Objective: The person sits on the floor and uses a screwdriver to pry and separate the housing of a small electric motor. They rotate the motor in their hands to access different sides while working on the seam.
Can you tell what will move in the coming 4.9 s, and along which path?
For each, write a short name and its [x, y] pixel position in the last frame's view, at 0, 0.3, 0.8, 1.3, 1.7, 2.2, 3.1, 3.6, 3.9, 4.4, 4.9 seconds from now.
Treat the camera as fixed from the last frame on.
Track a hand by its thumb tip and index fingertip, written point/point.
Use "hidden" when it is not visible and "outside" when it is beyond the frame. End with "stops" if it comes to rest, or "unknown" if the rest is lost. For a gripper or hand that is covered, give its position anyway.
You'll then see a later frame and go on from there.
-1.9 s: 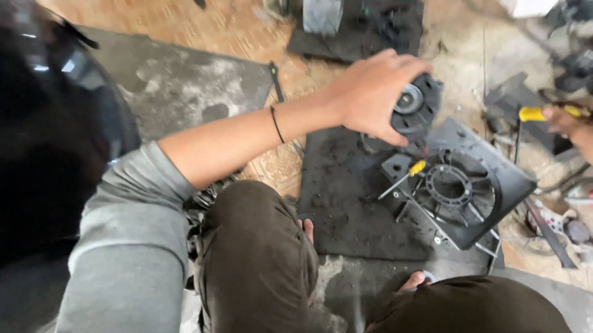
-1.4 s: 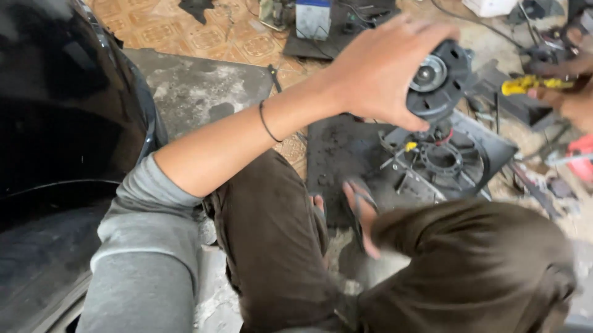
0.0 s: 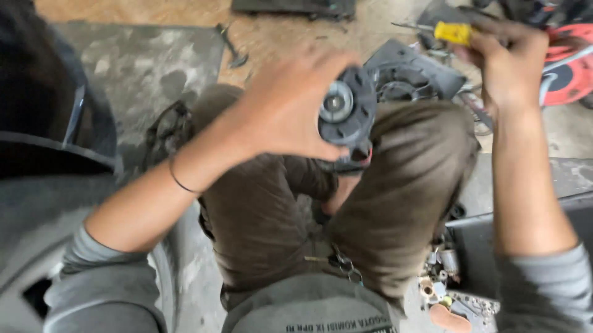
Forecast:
round black electric fan motor: [346, 109] [365, 119] [341, 118] [340, 120] [350, 117] [350, 135] [302, 106] [254, 118] [249, 121] stops
yellow-handled flathead screwdriver: [445, 31] [503, 66] [391, 135] [395, 137] [387, 145] [385, 156] [354, 151] [298, 152] [292, 153] [285, 155] [283, 158]
left hand: [348, 152]/[358, 64] [363, 152]/[374, 89] [343, 140]/[344, 101] [344, 137]/[340, 106] [356, 137]/[351, 98] [363, 143]/[352, 108] [314, 123]/[299, 88] [270, 131]/[247, 101] [267, 134]/[245, 103] [261, 134]/[241, 109] [262, 133]/[241, 110]
right hand: [468, 33]/[467, 25] [509, 95]/[510, 79] [385, 155]/[395, 137] [379, 153]/[389, 136] [380, 145]/[376, 143] [366, 155]/[368, 152] [358, 148]/[349, 151] [296, 154]/[293, 151] [291, 154]/[284, 153] [285, 153]/[278, 158] [284, 153]/[277, 164]

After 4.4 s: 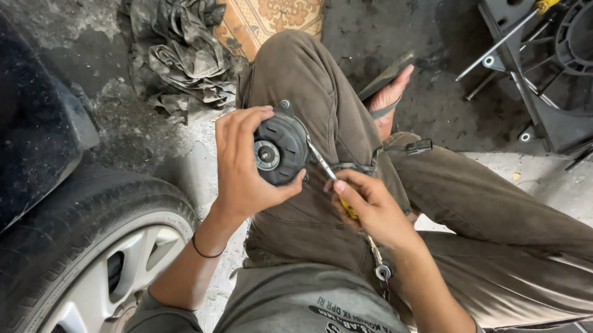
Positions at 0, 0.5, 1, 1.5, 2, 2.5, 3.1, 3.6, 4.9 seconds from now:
yellow-handled flathead screwdriver: [338, 186] [334, 188] [326, 187] [320, 185] [326, 191] [326, 189] [318, 182] [327, 189] [318, 177]
right hand: [339, 183]/[325, 189] [337, 181]/[322, 195] [329, 183]/[312, 188] [317, 187]/[306, 196] [329, 180]/[312, 192] [327, 178]/[315, 194] [313, 185]/[311, 193] [323, 174]/[313, 192] [312, 177]/[309, 191]

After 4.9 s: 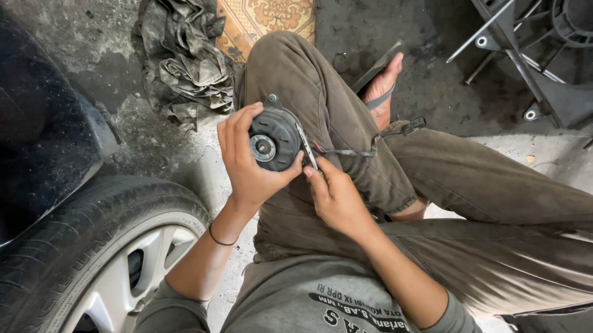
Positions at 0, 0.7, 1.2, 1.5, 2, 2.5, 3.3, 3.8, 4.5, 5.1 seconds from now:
round black electric fan motor: [273, 138] [273, 137] [271, 140] [272, 138] [270, 145] [262, 147] [263, 144] [262, 147] [260, 143] [264, 149]
yellow-handled flathead screwdriver: [314, 166] [314, 165] [314, 167] [355, 177] [370, 192] [342, 207] [322, 199] [306, 201] [297, 186] [306, 201]
left hand: [302, 148]/[262, 108] [302, 146]/[262, 107] [300, 148]/[258, 109] [297, 157]/[255, 98] [289, 170]/[259, 111] [277, 173]/[239, 115] [285, 167]/[238, 114] [286, 175]/[239, 124] [281, 167]/[234, 121] [291, 175]/[239, 129]
right hand: [308, 167]/[306, 180] [309, 173]/[302, 183] [307, 169]/[308, 178] [358, 166]/[343, 181] [371, 190]/[358, 203] [340, 213]/[339, 228] [323, 187]/[316, 216] [309, 191]/[298, 220] [297, 194]/[294, 217] [303, 184]/[301, 215]

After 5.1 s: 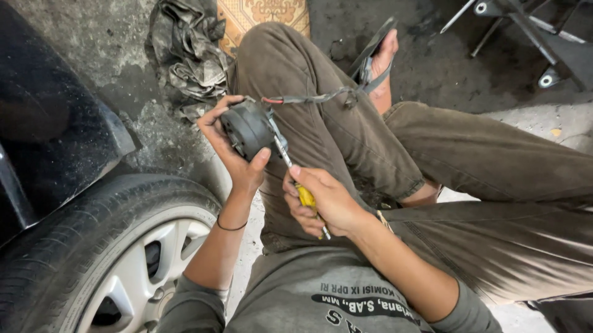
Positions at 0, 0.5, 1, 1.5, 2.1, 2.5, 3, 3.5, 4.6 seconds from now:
yellow-handled flathead screwdriver: [296, 180] [292, 163] [294, 163] [301, 164] [288, 162] [282, 161] [278, 161] [287, 156] [281, 159]
left hand: [275, 152]/[225, 112] [279, 149]/[228, 112] [279, 148]/[227, 113] [283, 144]/[229, 113] [267, 153]/[221, 114] [267, 153]/[221, 114] [261, 152]/[219, 116] [268, 147]/[221, 113] [269, 151]/[223, 114]
right hand: [293, 163]/[292, 194] [295, 165]/[299, 194] [297, 166]/[298, 186] [302, 169]/[307, 183] [292, 165]/[297, 199] [285, 165]/[288, 192] [280, 165]/[286, 188] [290, 161]/[295, 193] [284, 167]/[287, 186]

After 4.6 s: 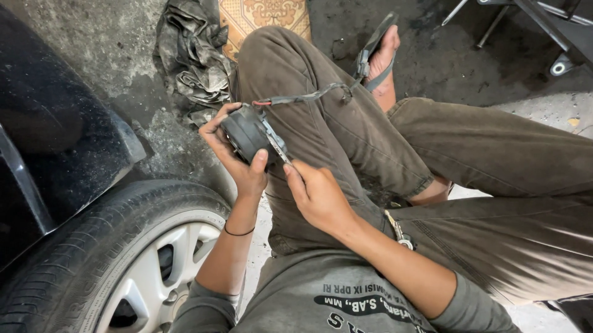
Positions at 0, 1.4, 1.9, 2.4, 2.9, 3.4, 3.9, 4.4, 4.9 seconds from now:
round black electric fan motor: [247, 133] [249, 134] [256, 134] [259, 132] [267, 130] [421, 114] [449, 122] [457, 124] [466, 129]
yellow-handled flathead screwdriver: [285, 160] [304, 154] [311, 148] [319, 131] [327, 175] [448, 184] [471, 177] [474, 199] [483, 199]
left hand: [270, 153]/[226, 118] [255, 130]/[221, 105] [283, 161]/[233, 108] [285, 163]/[250, 98] [294, 156]/[245, 103] [438, 138]/[406, 80] [462, 136]/[446, 91] [470, 156]/[458, 101] [478, 165]/[468, 104]
right hand: [289, 168]/[293, 187] [277, 155]/[284, 144] [287, 147]/[290, 146] [297, 127]/[298, 137] [330, 180]/[330, 203] [451, 192]/[430, 209] [475, 176]/[453, 201] [475, 180]/[458, 210] [485, 176]/[466, 209]

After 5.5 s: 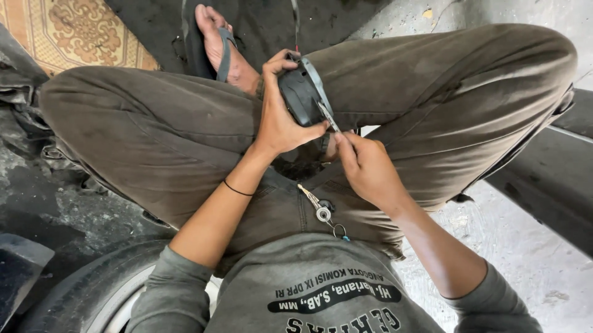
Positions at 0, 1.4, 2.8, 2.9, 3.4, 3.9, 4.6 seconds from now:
yellow-handled flathead screwdriver: [336, 130] [335, 126] [332, 126] [334, 127] [336, 128] [331, 118] [329, 115]
left hand: [327, 119]/[294, 68] [318, 119]/[297, 67] [323, 118]/[313, 94] [322, 118]/[314, 94] [320, 120]/[312, 96] [320, 117]/[309, 91] [319, 112]/[308, 84]
right hand: [338, 137]/[329, 158] [335, 131]/[336, 160] [331, 132]/[324, 155] [333, 132]/[347, 154] [335, 133]/[348, 151] [331, 125]/[344, 151] [329, 119]/[347, 145]

